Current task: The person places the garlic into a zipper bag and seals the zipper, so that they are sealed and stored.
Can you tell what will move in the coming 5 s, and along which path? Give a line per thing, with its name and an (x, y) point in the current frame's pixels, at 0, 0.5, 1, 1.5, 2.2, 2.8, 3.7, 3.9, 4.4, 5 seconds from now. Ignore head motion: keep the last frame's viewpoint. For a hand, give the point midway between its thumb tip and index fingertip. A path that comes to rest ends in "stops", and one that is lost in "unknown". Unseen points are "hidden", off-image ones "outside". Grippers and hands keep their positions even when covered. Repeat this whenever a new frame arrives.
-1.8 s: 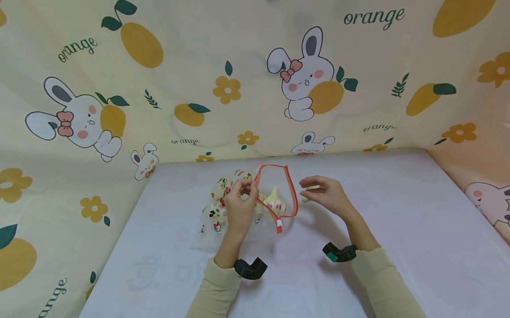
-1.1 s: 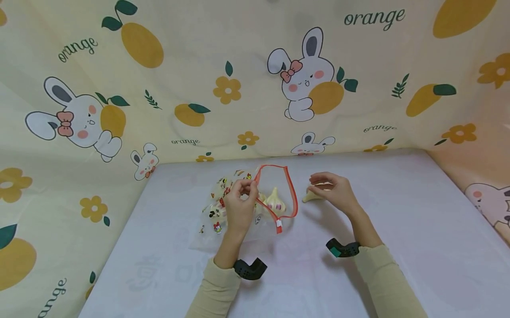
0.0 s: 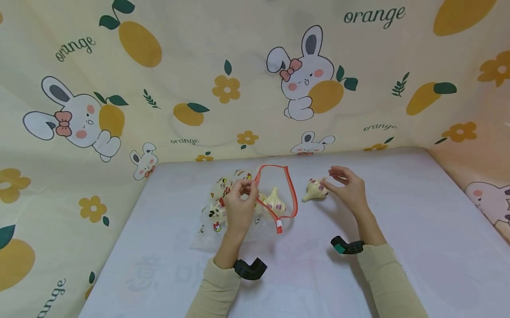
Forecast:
cream garlic bulb with purple marks: (315, 189) (315, 189) (315, 189) (315, 189) (315, 189) (315, 189) (315, 182) (315, 180) (314, 177) (312, 175)
right hand: (330, 176) (329, 180) (327, 183) (326, 184) (324, 187) (325, 186) (325, 181) (325, 179) (324, 176) (321, 174)

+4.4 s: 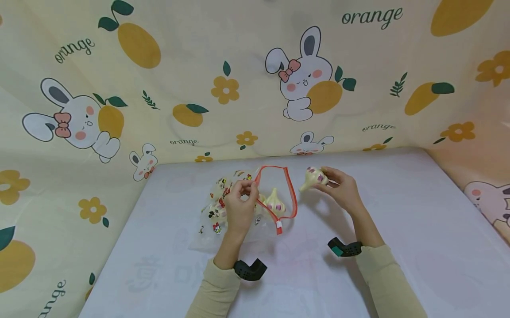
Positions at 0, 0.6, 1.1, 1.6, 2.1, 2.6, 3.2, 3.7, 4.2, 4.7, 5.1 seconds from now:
cream garlic bulb with purple marks: (313, 178) (311, 175) (305, 173) (300, 180) (292, 184) (285, 188) (279, 189) (268, 188) (268, 188) (268, 188) hidden
left hand: (261, 185) (261, 185) (261, 185) (261, 185) (261, 186) (261, 185) (261, 186) (261, 186) (265, 184) (275, 185) (282, 191)
right hand: (323, 176) (320, 174) (315, 174) (309, 179) (302, 183) (295, 185) (288, 190) (282, 191) (287, 196) (298, 200) (306, 210)

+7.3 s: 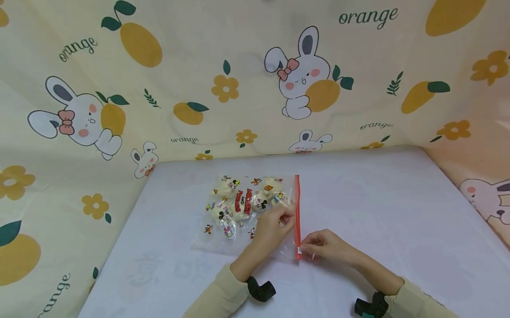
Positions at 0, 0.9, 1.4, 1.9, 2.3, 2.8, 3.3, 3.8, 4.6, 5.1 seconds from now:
left hand: (298, 218) (302, 257) (306, 258) (308, 250) stops

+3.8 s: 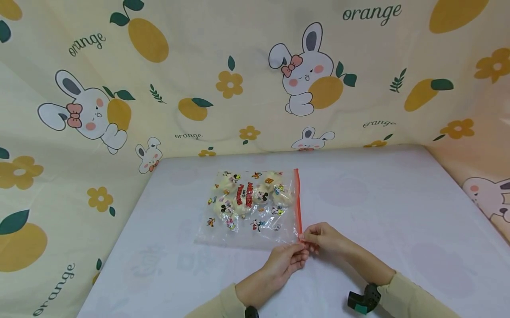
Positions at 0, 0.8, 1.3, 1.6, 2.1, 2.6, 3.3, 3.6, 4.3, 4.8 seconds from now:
right hand: (305, 242) (305, 238) (306, 238) (306, 237) (305, 233) (305, 230) (304, 224) (304, 223) (303, 216) (302, 214)

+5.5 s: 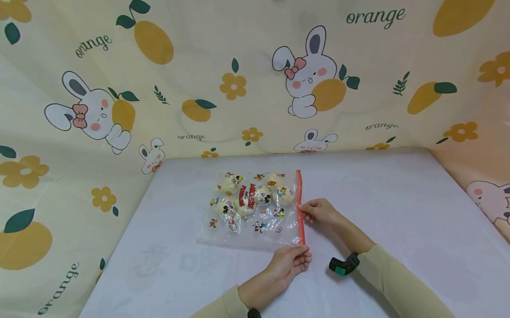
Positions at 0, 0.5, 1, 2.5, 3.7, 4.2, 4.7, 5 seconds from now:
left hand: (314, 247) (314, 247) (314, 246) (316, 247) (316, 248) (320, 250) (323, 251) (326, 251)
right hand: (304, 211) (303, 207) (302, 204) (302, 197) (303, 190) (307, 187) (309, 183) (311, 181)

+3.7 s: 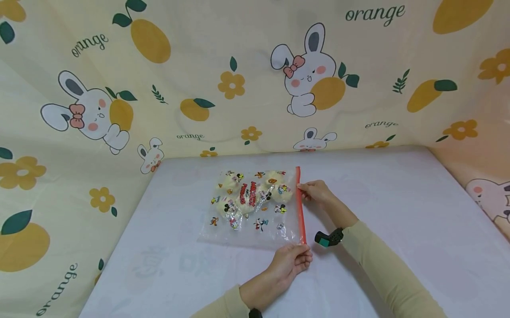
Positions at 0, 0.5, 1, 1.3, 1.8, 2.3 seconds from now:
clear cartoon-printed zipper bag with red zipper: (253, 206) (258, 207) (260, 206) (262, 207) stops
left hand: (316, 247) (320, 248) (323, 250) (326, 250) (328, 251) (330, 253)
right hand: (302, 189) (306, 186) (308, 181) (310, 180) (313, 177) (314, 173)

